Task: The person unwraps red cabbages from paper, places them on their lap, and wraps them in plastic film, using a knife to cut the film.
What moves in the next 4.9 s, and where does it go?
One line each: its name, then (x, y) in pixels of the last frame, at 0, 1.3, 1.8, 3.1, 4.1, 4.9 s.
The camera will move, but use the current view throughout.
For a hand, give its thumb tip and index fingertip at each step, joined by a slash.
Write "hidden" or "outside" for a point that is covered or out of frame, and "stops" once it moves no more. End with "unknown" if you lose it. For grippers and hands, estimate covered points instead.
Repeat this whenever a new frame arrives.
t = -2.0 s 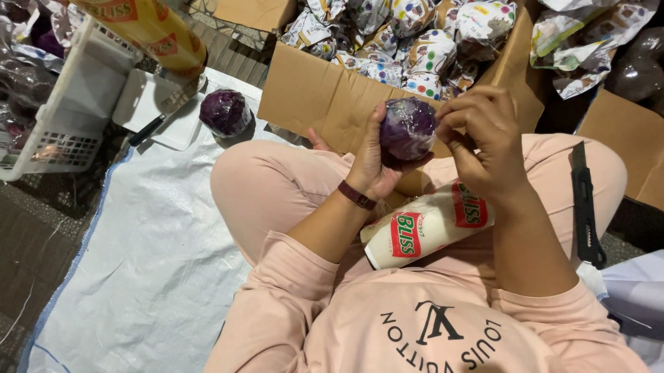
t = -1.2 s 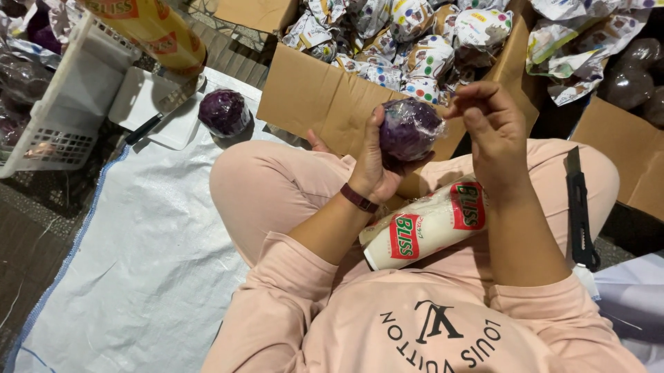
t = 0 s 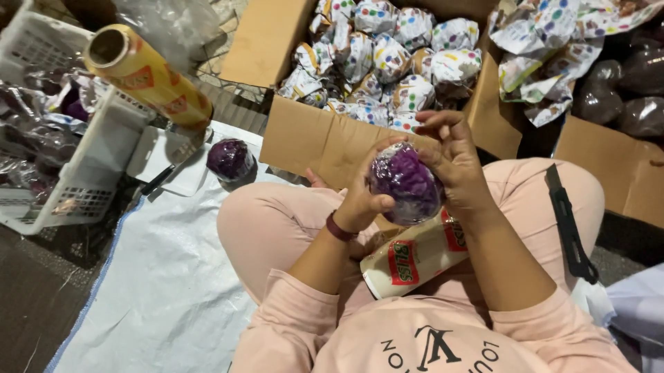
red cabbage in plastic film: (405, 184) (400, 169) (379, 156) (421, 168) (218, 208) (210, 215)
left hand: (393, 205)/(398, 133) (361, 149)/(413, 150) (339, 153)/(380, 145) (404, 171)/(411, 136) (210, 161)/(168, 156) (366, 116)/(364, 115)
right hand: (417, 144)/(428, 126) (436, 133)/(436, 132) (404, 177)/(418, 167) (431, 153)/(408, 133) (500, 85)/(505, 73) (453, 82)/(438, 59)

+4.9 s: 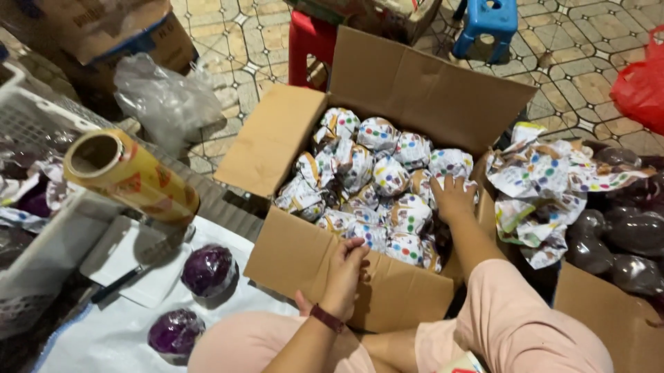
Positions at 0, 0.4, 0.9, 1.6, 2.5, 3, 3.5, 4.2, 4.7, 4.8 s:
polka-dot wrapping paper: (456, 193) (455, 195) (435, 201) (380, 255) (377, 268) (369, 271) (371, 267) (383, 269) (375, 261) (373, 262)
left hand: (366, 247)/(363, 242) (361, 244)/(357, 240) (367, 240)/(357, 232) (349, 249)/(374, 237) (332, 244)/(380, 240) (317, 243)/(365, 250) (310, 246)/(335, 265) (329, 241)/(354, 255) (327, 237)/(368, 241) (323, 236)/(364, 240)
right hand: (445, 201)/(432, 177) (443, 208)/(435, 183) (429, 204)/(453, 167) (467, 278)/(482, 206) (409, 269)/(414, 245) (415, 292)/(418, 288) (468, 279)/(452, 256) (427, 263)/(427, 233) (402, 286)/(405, 259) (399, 279)/(401, 264)

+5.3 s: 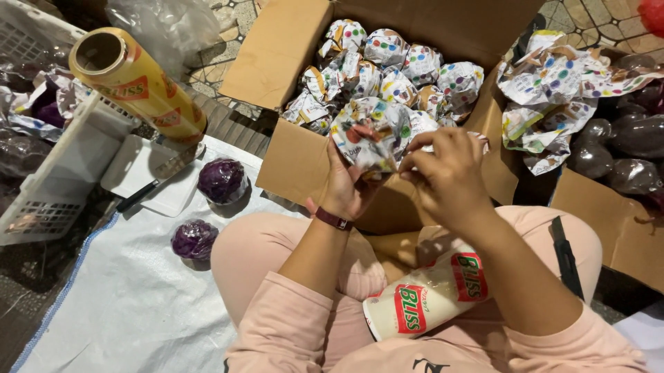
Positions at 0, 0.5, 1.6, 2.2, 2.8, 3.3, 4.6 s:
polka-dot wrapping paper: (378, 136) (385, 143) (395, 136) (404, 135) (416, 138) (396, 140) (469, 141)
left hand: (333, 126)/(368, 130) (330, 135)/(357, 141) (337, 143)/(371, 132) (330, 130)/(380, 132) (333, 140)/(386, 144) (360, 135)/(395, 143) (435, 126)/(423, 127)
right hand: (400, 172)/(408, 171) (448, 164)/(443, 142) (481, 121)/(483, 125) (496, 113)/(502, 113) (476, 114)/(478, 109) (481, 102)/(489, 105) (511, 165)/(488, 152)

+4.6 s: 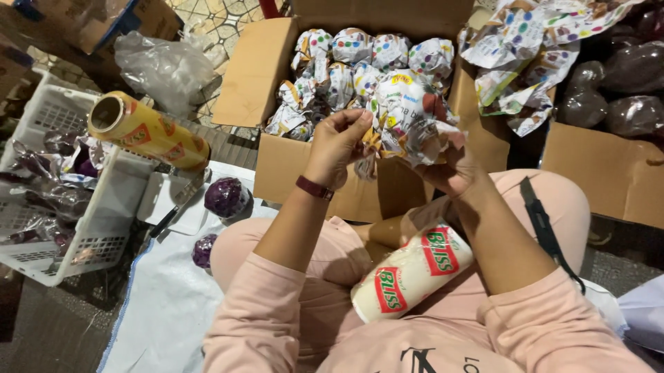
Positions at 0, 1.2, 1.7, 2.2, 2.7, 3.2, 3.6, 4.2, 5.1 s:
red cabbage: hidden hidden hidden hidden hidden hidden hidden (451, 133) (426, 127)
polka-dot wrapping paper: (410, 119) (438, 121) (446, 122) (437, 118) (440, 114) (422, 89) (412, 89) (419, 87) (353, 72)
left hand: (370, 113)/(368, 115) (406, 116)/(404, 118) (410, 119)/(407, 116) (422, 164)/(414, 164) (436, 73)/(430, 88) (424, 138)/(410, 141) (419, 156)/(411, 154) (411, 108)/(416, 117) outside
right hand: (454, 134)/(435, 125) (466, 130)/(438, 115) (476, 128)/(459, 108) (478, 115)/(467, 109) (485, 128)/(457, 107) (467, 122)/(446, 116) (466, 121)/(447, 117) (473, 116)/(459, 119) (455, 132)/(444, 128)

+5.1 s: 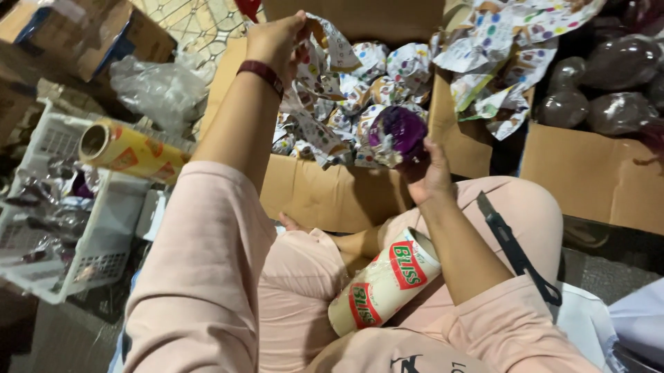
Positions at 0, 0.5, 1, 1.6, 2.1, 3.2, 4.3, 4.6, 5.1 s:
red cabbage: (398, 136) (410, 137) (410, 132) (524, 88) (511, 87) (494, 92) (574, 59) (538, 62) (470, 157)
polka-dot wrapping paper: (316, 88) (429, 52) (504, 29) (504, 29) (504, 29) (504, 29) (504, 29) (504, 29) hidden
right hand: (426, 140)/(418, 135) (432, 138)/(428, 144) (436, 129)/(428, 139) (561, 76)/(558, 79) (525, 81)/(549, 74) (500, 89)/(522, 83) (617, 79)/(579, 40) (583, 77)/(536, 39) (515, 188)/(471, 143)

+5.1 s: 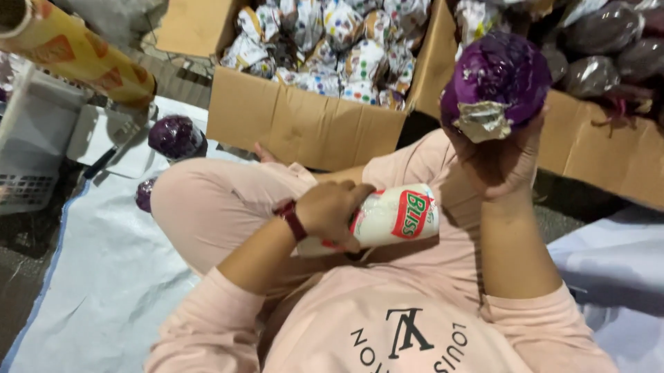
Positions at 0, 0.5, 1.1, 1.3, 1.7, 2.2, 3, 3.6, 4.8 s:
red cabbage: (496, 86) (442, 104) (402, 126) (394, 143) (385, 159) (370, 168) (366, 209) stops
white Bliss plastic film roll: (373, 220) (372, 217) (365, 217) (361, 230) (360, 237) (356, 238) (353, 233) stops
left hand: (356, 252)/(375, 189) (370, 206)/(370, 195) (400, 237)/(403, 233) (398, 259)/(409, 259) (404, 253)/(415, 266) (397, 205)/(422, 240) (402, 160)/(396, 155) (382, 171)/(378, 170) (369, 177)/(366, 181)
right hand: (543, 116)/(494, 75) (483, 118)/(438, 99) (442, 118)/(409, 115) (428, 131)/(402, 126) (421, 145)/(398, 141) (390, 178)/(361, 167) (389, 176)/(386, 169) (382, 174)/(373, 170) (392, 183)/(392, 158)

